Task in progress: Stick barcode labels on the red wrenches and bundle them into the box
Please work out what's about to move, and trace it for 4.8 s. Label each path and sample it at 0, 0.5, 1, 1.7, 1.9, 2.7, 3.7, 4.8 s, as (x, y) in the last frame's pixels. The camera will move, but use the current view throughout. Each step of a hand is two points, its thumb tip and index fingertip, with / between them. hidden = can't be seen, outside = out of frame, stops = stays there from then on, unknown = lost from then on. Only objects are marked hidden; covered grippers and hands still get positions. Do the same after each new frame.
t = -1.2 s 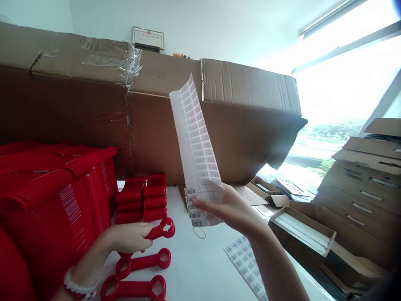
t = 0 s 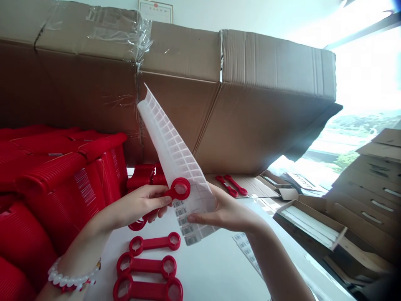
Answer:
barcode label sheet: (180, 167) (178, 165) (234, 129) (223, 121) (216, 137) (222, 145) (226, 136) (227, 135)
stack of red wrenches: (162, 201) (172, 194) (189, 171) (182, 175) stops
left hand: (175, 195)/(170, 206) (179, 193)/(169, 188) (187, 191)/(188, 182) (189, 187)/(184, 191) (195, 198)/(196, 201) (181, 176)/(177, 184) (180, 173)/(166, 187) (170, 170)/(140, 147)
right hand: (189, 216)/(179, 186) (181, 179)/(181, 193) (212, 164)/(208, 176) (198, 172)/(198, 180) (200, 169)/(201, 182) (207, 166)/(205, 183) (196, 172)/(197, 182) (204, 170)/(202, 177)

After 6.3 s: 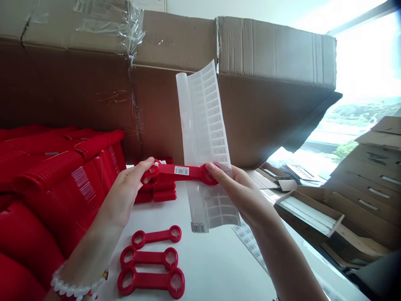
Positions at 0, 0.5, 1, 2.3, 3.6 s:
barcode label sheet: (206, 146) (210, 147) (221, 139) (230, 123) (237, 107)
small barcode label: (182, 171) (182, 163) (183, 159) (178, 162) (175, 163)
small barcode label: hidden hidden (133, 151) (175, 177) (172, 176)
left hand: (152, 156)/(160, 169) (154, 155)/(148, 179) (142, 153)/(134, 147) (174, 170)/(163, 170) (180, 169)/(156, 170)
right hand: (204, 160)/(196, 167) (203, 158)/(195, 166) (207, 157)/(199, 165) (206, 161)/(201, 174) (202, 164)/(198, 173)

